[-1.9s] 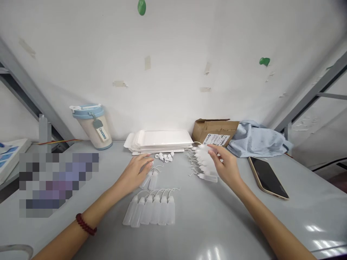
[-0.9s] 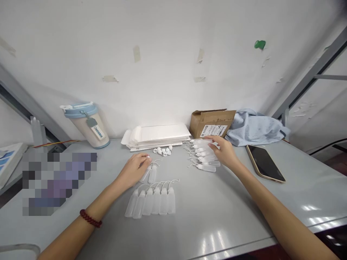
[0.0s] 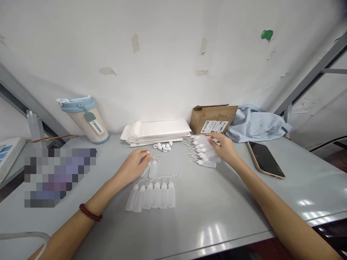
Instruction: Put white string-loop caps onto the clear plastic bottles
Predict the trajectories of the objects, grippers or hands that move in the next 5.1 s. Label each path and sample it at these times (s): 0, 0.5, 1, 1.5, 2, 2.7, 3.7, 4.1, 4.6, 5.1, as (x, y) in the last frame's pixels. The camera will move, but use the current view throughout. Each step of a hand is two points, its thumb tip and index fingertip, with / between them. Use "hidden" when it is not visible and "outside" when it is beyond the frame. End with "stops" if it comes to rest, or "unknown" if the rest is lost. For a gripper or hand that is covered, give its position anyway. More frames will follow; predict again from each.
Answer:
clear plastic bottle: (171, 196) (171, 196) (171, 196) (171, 195) (176, 177) (177, 179) (181, 172) (181, 169) stops
small white cap: (150, 155) (149, 153) (147, 153) (163, 164) (164, 168) (168, 170) stops
left hand: (152, 154)/(149, 165) (151, 153)/(150, 163) (149, 153)/(151, 154) (164, 166)/(166, 161) (166, 167)/(167, 165) (169, 169)/(170, 169) (173, 170)/(173, 173) (172, 166)/(174, 164) (170, 171)/(175, 170) (172, 168)/(174, 171)
right hand: (210, 139)/(204, 136) (208, 140)/(203, 135) (205, 140)/(203, 134) (175, 207)/(169, 208) (177, 190)/(176, 191) (186, 182)/(184, 185) (184, 165)/(186, 171) (186, 162)/(186, 168) (185, 161)/(184, 168) (181, 169)/(176, 168)

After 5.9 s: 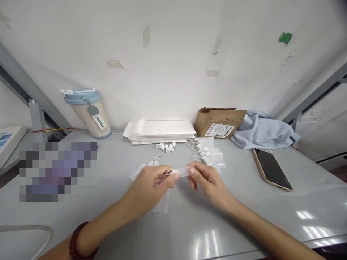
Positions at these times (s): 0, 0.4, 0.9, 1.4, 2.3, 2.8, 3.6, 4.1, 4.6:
clear plastic bottle: (183, 172) (185, 173) (183, 175) (184, 182) (211, 144) (209, 143) hidden hidden hidden
clear plastic bottle: (164, 204) (164, 204) (164, 204) (164, 204) (164, 204) (164, 204) (174, 192) (178, 181) (182, 184)
small white cap: (174, 173) (175, 175) (175, 176) (176, 182) hidden hidden hidden hidden hidden
small white cap: hidden hidden hidden hidden hidden (152, 153) (159, 160) (170, 170) (172, 177)
left hand: (178, 176)/(177, 186) (179, 175)/(175, 192) (176, 178)/(172, 188) (181, 180)/(172, 198) (157, 150)/(162, 147) (150, 153)/(155, 152) (162, 161)/(163, 155) (171, 170)/(173, 168) (175, 175)/(176, 178)
right hand: (189, 167)/(186, 178) (189, 172)/(188, 181) (189, 169)/(193, 185) (183, 182)/(180, 191) (217, 147)/(209, 142) (215, 146)/(208, 145) (172, 212)/(169, 203) (183, 198)/(178, 198) (189, 187)/(188, 189)

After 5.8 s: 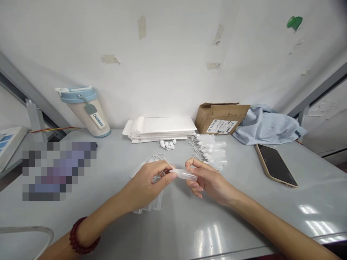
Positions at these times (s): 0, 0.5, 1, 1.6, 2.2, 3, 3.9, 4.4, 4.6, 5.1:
clear plastic bottle: (187, 175) (185, 175) (182, 174) (182, 175) (184, 174) (185, 174) (189, 164) (215, 143) (215, 146) (212, 146)
small white cap: (175, 172) (174, 174) (174, 173) (176, 175) (176, 173) (176, 175) (179, 166) hidden hidden hidden
small white cap: hidden hidden hidden hidden hidden hidden hidden hidden (162, 144) (143, 145)
left hand: (176, 171)/(177, 180) (177, 173)/(174, 184) (178, 175)/(174, 187) (178, 174)/(169, 191) (178, 173)/(168, 191) (177, 172)/(174, 194) (171, 168)/(170, 173) (158, 143)/(165, 139) (160, 145)/(163, 144) (145, 147)/(144, 148)
right hand: (189, 168)/(190, 173) (190, 163)/(187, 173) (186, 171)/(180, 177) (186, 171)/(179, 176) (186, 174)/(178, 170) (188, 173)/(180, 174) (198, 159)/(198, 170) (216, 143)/(213, 142) (213, 146)/(212, 146) (216, 148)/(216, 147)

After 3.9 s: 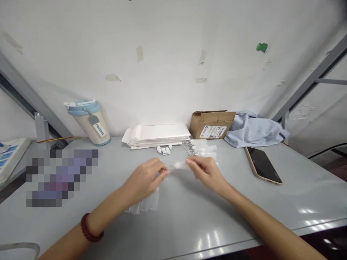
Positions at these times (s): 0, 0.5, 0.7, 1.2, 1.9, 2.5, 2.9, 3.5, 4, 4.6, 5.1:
clear plastic bottle: (182, 165) (206, 146) (206, 149) (204, 150) hidden hidden hidden hidden hidden hidden hidden
clear plastic bottle: (154, 201) (154, 201) (154, 201) (154, 201) (153, 198) (158, 191) (165, 179) (163, 185) (166, 188) (169, 195) (165, 191)
small white cap: hidden hidden (158, 150) (141, 151) (147, 164) (152, 169) (153, 172) (158, 176) (161, 180) (163, 185) (161, 184)
left hand: (166, 170)/(165, 175) (155, 148)/(162, 145) (157, 150)/(160, 149) (142, 153)/(142, 153) (150, 164)/(151, 164) (155, 169)/(154, 167) (155, 171)/(154, 170) (159, 174)/(163, 177) (163, 179)/(166, 184) (165, 182)/(165, 192) (165, 179)/(157, 193)
right hand: (189, 161)/(190, 171) (205, 146)/(203, 145) (204, 149)/(204, 149) (207, 151)/(207, 151) (160, 222)/(153, 201) (159, 209)/(157, 203) (166, 194)/(163, 191) (169, 202)/(166, 202) (171, 198)/(176, 193) (178, 196)/(176, 189) (173, 194)/(175, 186)

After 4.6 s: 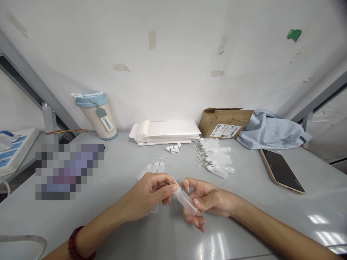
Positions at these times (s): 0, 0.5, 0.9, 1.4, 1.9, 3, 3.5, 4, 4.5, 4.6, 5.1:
clear plastic bottle: (187, 201) (182, 197) (185, 196) (187, 191) (182, 182) (184, 182) (185, 182) (184, 186) (187, 183) (186, 183) (184, 186)
small white cap: (176, 188) (174, 187) (174, 186) (174, 186) (173, 181) (173, 182) (175, 183) (176, 188) (177, 185) (176, 185) (176, 189)
left hand: (178, 185)/(178, 195) (178, 181)/(169, 196) (178, 184)/(177, 191) (178, 188)/(180, 188) (176, 181)/(174, 192) (175, 181)/(175, 191) (178, 179)/(174, 198) (176, 190)/(176, 197) (178, 183)/(175, 202) (178, 184)/(173, 202) (176, 191)/(172, 202)
right hand: (195, 202)/(189, 193) (189, 199)/(188, 189) (191, 195)/(190, 187) (188, 182)/(191, 184) (184, 183)/(183, 183) (184, 182)/(181, 181) (188, 184)/(182, 181) (187, 178)/(193, 193) (189, 182)/(183, 183) (187, 184)/(182, 185) (188, 176)/(193, 190)

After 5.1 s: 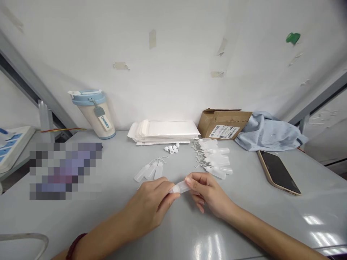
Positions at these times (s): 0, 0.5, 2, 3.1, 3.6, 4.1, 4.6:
clear plastic bottle: (182, 187) (196, 164) hidden hidden hidden hidden hidden
clear plastic bottle: (159, 170) hidden (158, 174) (179, 176) (179, 185) (184, 189) (185, 189)
small white cap: (173, 190) (188, 164) hidden hidden hidden hidden hidden
small white cap: hidden hidden (156, 151) (168, 160) (176, 170) (175, 173) (177, 176)
left hand: (174, 192)/(170, 203) (166, 173)/(168, 170) (157, 152)/(157, 156) (170, 161)/(176, 164) (180, 171)/(187, 180) (177, 171)/(188, 178) (178, 169)/(172, 184)
right hand: (186, 177)/(191, 191) (200, 165)/(197, 164) (167, 186)/(161, 178) (184, 183)/(178, 189) (187, 194)/(180, 203) (188, 183)/(188, 193) (188, 187)/(189, 197)

